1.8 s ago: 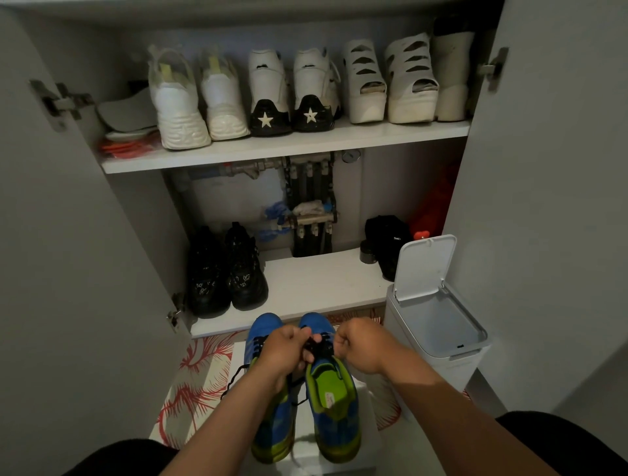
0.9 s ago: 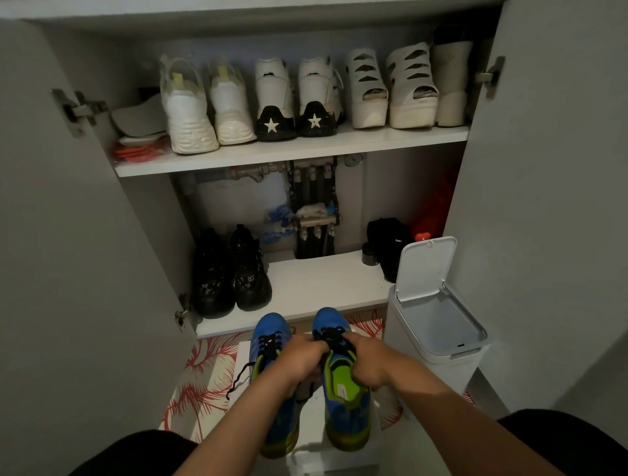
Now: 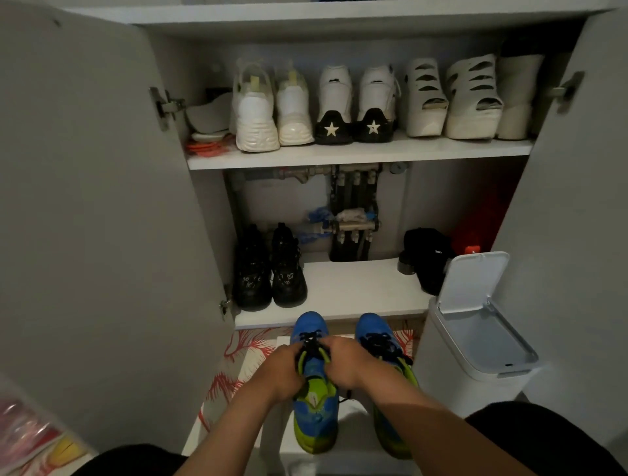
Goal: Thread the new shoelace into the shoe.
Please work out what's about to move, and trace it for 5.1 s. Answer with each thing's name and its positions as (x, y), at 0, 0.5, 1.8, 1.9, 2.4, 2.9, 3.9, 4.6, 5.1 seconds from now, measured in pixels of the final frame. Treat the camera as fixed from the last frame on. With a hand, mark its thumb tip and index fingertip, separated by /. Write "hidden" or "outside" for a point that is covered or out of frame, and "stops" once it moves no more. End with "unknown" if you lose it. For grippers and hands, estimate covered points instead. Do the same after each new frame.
blue and green sneaker with black laces: (314, 383) (310, 400) stops
left hand: (304, 381)/(311, 354) (288, 365)/(287, 378) (297, 366)/(306, 364) (300, 363)/(305, 362) (294, 363)/(296, 372) (294, 358)/(295, 366) (297, 353)/(293, 355) (298, 356)/(301, 348) (289, 344)/(295, 343)
right hand: (327, 365)/(316, 347) (326, 357)/(328, 365) (325, 357)/(332, 365) (322, 354)/(331, 363) (336, 362)/(336, 369) (326, 355)/(329, 362) (324, 348)/(324, 356) (321, 345)/(318, 345) (326, 341)/(318, 342)

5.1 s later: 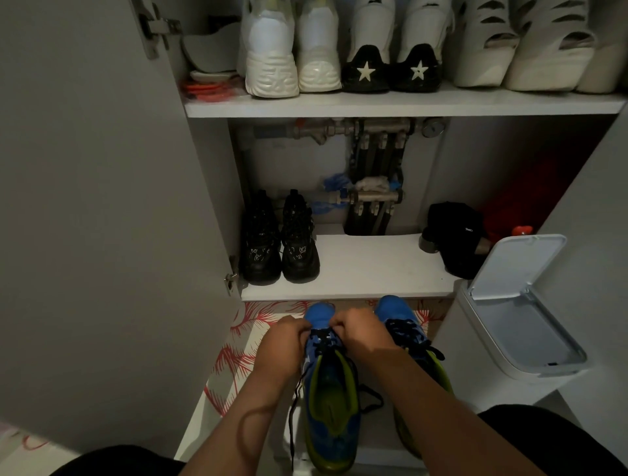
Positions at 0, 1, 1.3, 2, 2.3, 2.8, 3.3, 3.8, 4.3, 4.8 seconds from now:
left hand: (303, 327)/(309, 326) (311, 333)/(316, 333) (304, 336)/(308, 339) (313, 345)/(313, 346) (311, 342)/(311, 349) (305, 337)/(306, 347) (311, 344)/(314, 355) (316, 354)/(321, 359) (308, 347)/(311, 357) (317, 354)/(308, 370)
right hand: (344, 326)/(334, 326) (339, 333)/(337, 338) (338, 332)/(336, 337) (342, 338)/(335, 343) (343, 339)/(341, 348) (343, 334)/(346, 345) (339, 339)/(342, 348) (344, 352)/(346, 357) (352, 344)/(357, 357) (362, 361)/(356, 362)

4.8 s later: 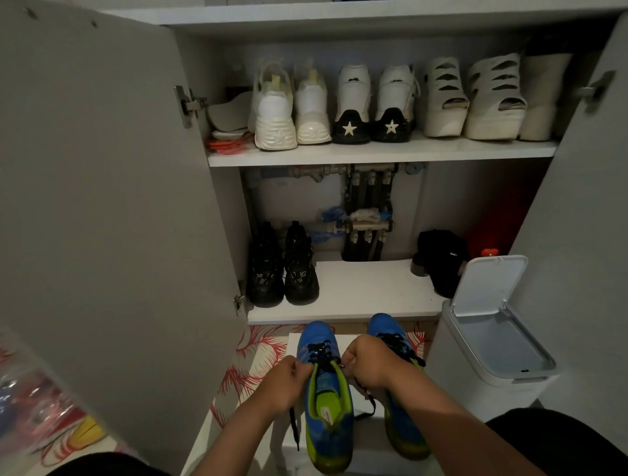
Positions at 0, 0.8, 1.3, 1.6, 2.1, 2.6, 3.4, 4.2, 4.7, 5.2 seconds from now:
left hand: (314, 361)/(306, 376) (317, 388)/(323, 357) (315, 368)/(312, 351) (311, 370)/(310, 349) (316, 364)/(315, 351) (319, 372)/(309, 362) (287, 331)/(294, 335) (331, 348)/(333, 352) (315, 340)/(320, 324) (266, 310)/(273, 317)
right hand: (353, 368)/(348, 370) (336, 368)/(332, 356) (323, 374)/(326, 352) (335, 365)/(333, 357) (330, 362)/(331, 358) (323, 378)/(332, 366) (354, 345)/(355, 351) (323, 323)/(317, 323) (315, 333)/(315, 342) (330, 330)/(339, 348)

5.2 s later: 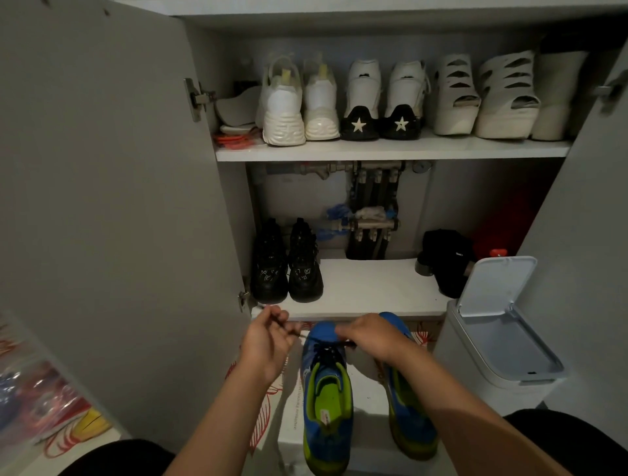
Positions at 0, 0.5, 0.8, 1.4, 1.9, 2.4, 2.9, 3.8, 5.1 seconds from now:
left hand: (272, 307)/(279, 314) (306, 376)/(307, 359) (283, 359)/(283, 368) (319, 322)/(321, 328) (334, 348)/(336, 358) (335, 338)/(335, 352) (333, 339)/(332, 354) (319, 329)/(316, 348) (311, 342)/(307, 361)
right hand: (336, 328)/(344, 346) (350, 353)/(359, 362) (364, 349)/(361, 358) (320, 334)/(320, 333) (331, 324)/(330, 326) (346, 345)/(346, 357) (338, 360)/(340, 357) (324, 344)/(325, 341) (345, 363)/(348, 368)

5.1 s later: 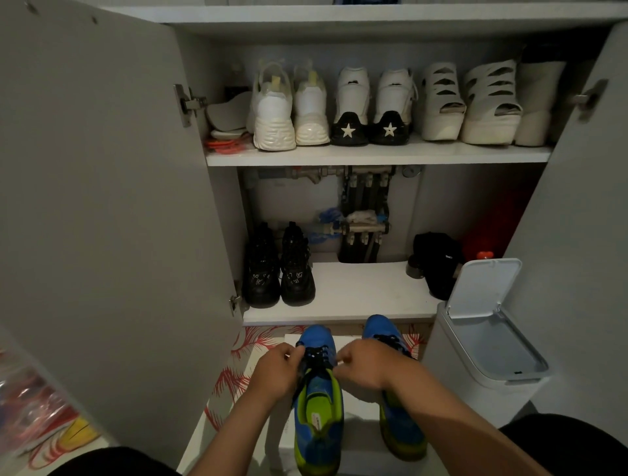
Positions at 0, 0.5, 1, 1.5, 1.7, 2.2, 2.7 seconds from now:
blue and green sneaker with black laces: (318, 400) (319, 400) (341, 390) (342, 373) (344, 338) (343, 294) (345, 290)
blue and green sneaker with black laces: (396, 388) (397, 389) (389, 394) (384, 375) (385, 339) (374, 291) (373, 287)
left hand: (302, 345)/(298, 365) (311, 372)/(312, 355) (338, 370)/(330, 348) (330, 356)/(335, 337) (333, 325)/(337, 311) (334, 283)/(335, 275) (353, 285)/(335, 268)
right hand: (336, 366)/(339, 371) (394, 386)/(385, 340) (396, 396)/(388, 336) (396, 383)/(391, 334) (397, 345)/(391, 304) (385, 296)/(382, 270) (364, 294)/(381, 270)

